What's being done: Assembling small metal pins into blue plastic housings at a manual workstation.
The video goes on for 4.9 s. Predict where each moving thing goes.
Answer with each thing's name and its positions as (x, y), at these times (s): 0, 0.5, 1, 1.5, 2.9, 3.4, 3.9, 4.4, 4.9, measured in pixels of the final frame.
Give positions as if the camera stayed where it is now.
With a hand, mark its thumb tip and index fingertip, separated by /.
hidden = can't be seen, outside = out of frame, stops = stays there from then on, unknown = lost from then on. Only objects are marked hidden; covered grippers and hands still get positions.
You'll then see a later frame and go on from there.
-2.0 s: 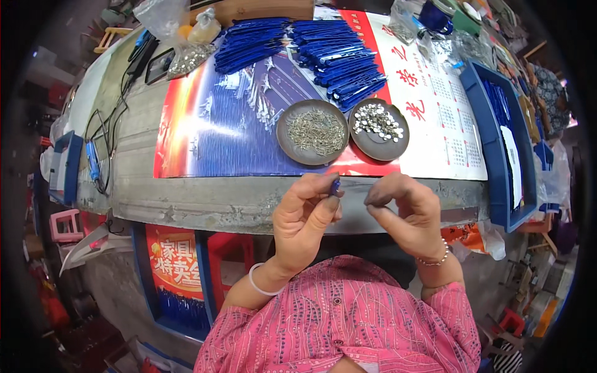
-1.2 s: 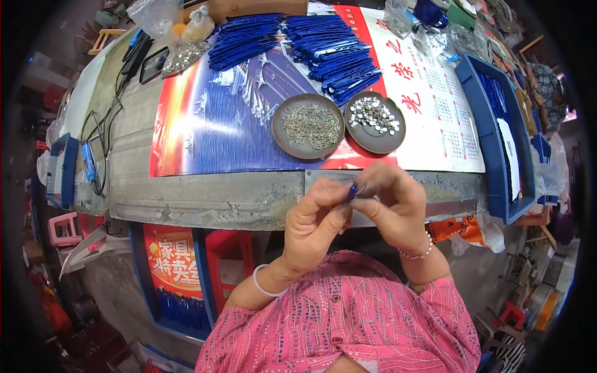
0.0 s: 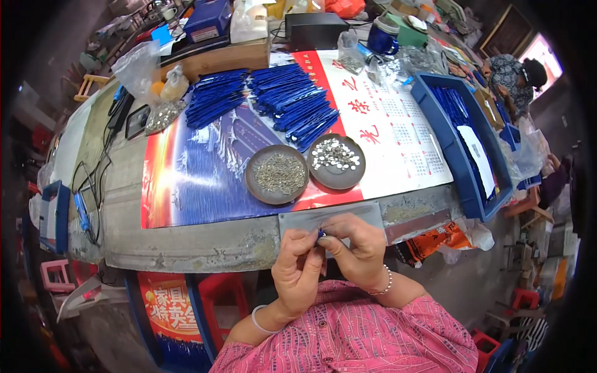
blue plastic housing: (321, 234) (323, 243) (322, 236) (321, 238) (336, 242) (347, 220) (327, 215) (308, 210) (335, 230)
left hand: (319, 251)/(318, 235) (326, 263)/(325, 248) (321, 253)/(320, 238) (319, 255)/(319, 239) (329, 253)/(325, 241) (341, 223)/(347, 213) (338, 222)/(348, 215) (345, 220)/(356, 214) (330, 237)/(337, 224)
right hand: (321, 239)/(327, 232) (321, 245)/(332, 241) (319, 244)/(326, 234) (318, 248)/(326, 244) (346, 227)/(355, 237) (405, 219)/(401, 224) (397, 225)/(396, 225) (393, 226)/(395, 225) (372, 235)/(374, 232)

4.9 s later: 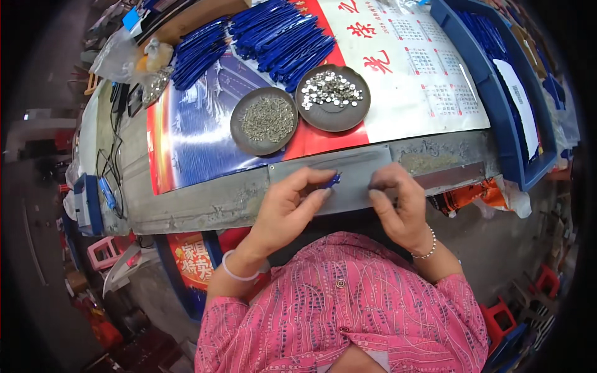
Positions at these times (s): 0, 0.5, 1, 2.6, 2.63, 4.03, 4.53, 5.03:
blue plastic housing: (329, 183) (305, 220) (309, 220) (310, 244) (310, 244) (324, 207) (322, 206) (315, 208)
left hand: (323, 192)/(331, 176) (300, 200)/(317, 180) unknown
right hand: (374, 191)/(378, 187) (334, 202)/(335, 197) (330, 197)/(335, 196) (327, 198)/(334, 195) (327, 198)/(333, 195) (322, 204)/(330, 204) (316, 208)/(324, 201) (317, 212)/(324, 204)

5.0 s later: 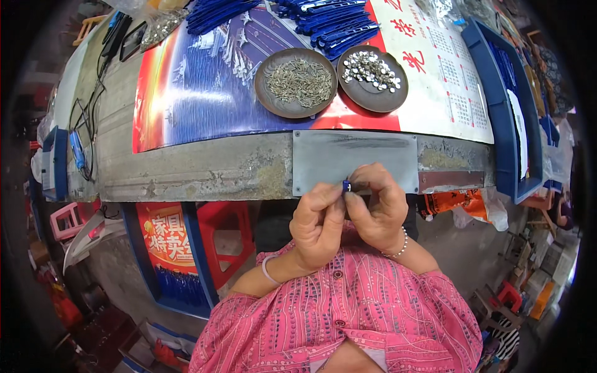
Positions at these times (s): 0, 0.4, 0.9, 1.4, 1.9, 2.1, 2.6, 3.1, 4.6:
left hand: (339, 204)/(339, 190) (340, 204)/(339, 190) (344, 209)/(342, 184) (338, 208)/(337, 195) (334, 205)/(333, 185) (336, 206)/(336, 191) (330, 204)/(329, 189) (172, 268)/(168, 265) (236, 21)/(234, 11)
right hand: (346, 192)/(357, 183) (346, 188)/(353, 184) (340, 190)/(354, 187) (343, 198)/(349, 193) (340, 191)/(348, 184) (349, 187)/(349, 186) (344, 189)/(344, 182) (327, 196)/(321, 188) (404, 169)/(407, 166)

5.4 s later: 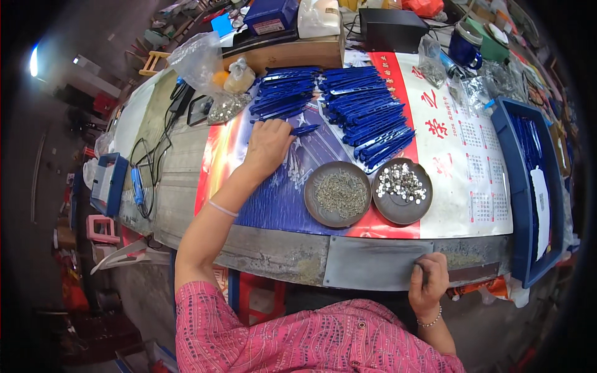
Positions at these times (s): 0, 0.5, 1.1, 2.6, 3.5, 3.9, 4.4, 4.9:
blue plastic housing: (297, 131) (291, 130) (301, 260) (357, 304) (334, 303) (333, 303) (359, 319) (357, 303)
blue plastic housing: (291, 133) (289, 137) (278, 136) stops
small metal pin: hidden hidden hidden (371, 308) (359, 313) hidden hidden hidden
left hand: (292, 138)/(289, 130) (284, 138)/(283, 131) (297, 273)/(298, 256) (355, 306)/(356, 299) (340, 316)/(346, 307) (339, 316)/(345, 307) (342, 317)/(343, 311) (343, 291)/(352, 281)
right hand: (417, 266)/(420, 264) (418, 262)/(421, 261) (348, 196)/(345, 187) (372, 301)/(378, 286) (360, 315)/(364, 301) (359, 315)/(364, 303) (358, 325)/(355, 311) (364, 307)/(362, 296)

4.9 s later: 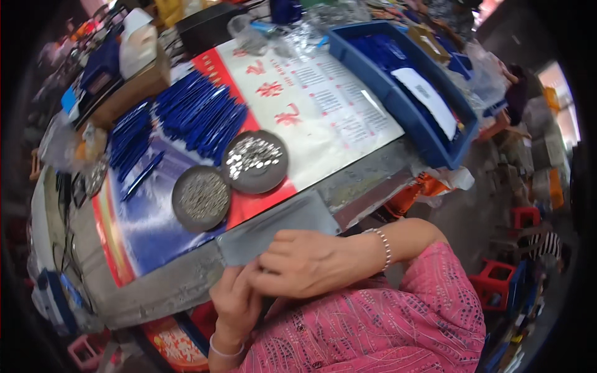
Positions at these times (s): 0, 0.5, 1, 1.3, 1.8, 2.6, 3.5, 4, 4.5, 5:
blue plastic housing: (275, 282) (262, 268) (237, 268) (243, 259) (267, 244) (278, 252) (259, 261) (271, 266) (271, 264) (276, 270)
left hand: (258, 279)/(257, 264) (259, 276)/(258, 264) (239, 275)/(237, 264) (245, 268)/(241, 257) (270, 256)/(264, 242) (280, 267)/(271, 254) (268, 276)/(252, 265) (278, 281)/(268, 270) (276, 277)/(270, 268) (278, 278)/(269, 275)
right hand: (280, 282)/(270, 273) (287, 176)/(282, 166) (271, 188)/(274, 180) (273, 187)/(272, 184) (301, 259)/(296, 249) (285, 255)/(283, 247) (267, 268)/(272, 255) (267, 277)/(284, 265) (268, 274)/(283, 264) (273, 253)/(290, 207)

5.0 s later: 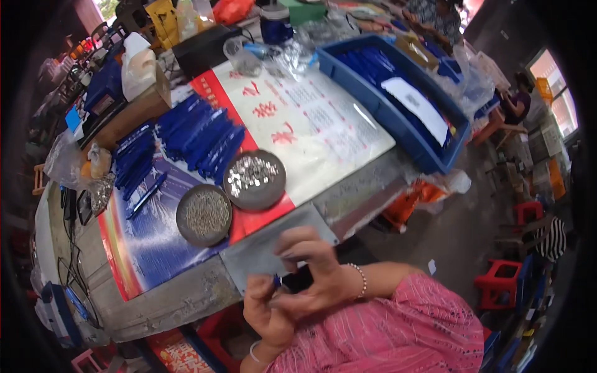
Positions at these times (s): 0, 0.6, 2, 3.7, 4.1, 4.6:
blue plastic housing: (276, 282) (259, 283) (270, 242) (280, 257) (289, 270) (292, 273)
left hand: (279, 289)/(270, 286) (265, 295)/(254, 295) (266, 250)/(268, 237) (277, 268)/(275, 252) (288, 280)/(285, 267) (288, 283)/(284, 274)
right hand: (271, 265)/(284, 221) (259, 293)/(273, 282) (343, 213)/(340, 213) (297, 245)/(298, 242) (291, 255)/(298, 255) (293, 259)/(298, 257)

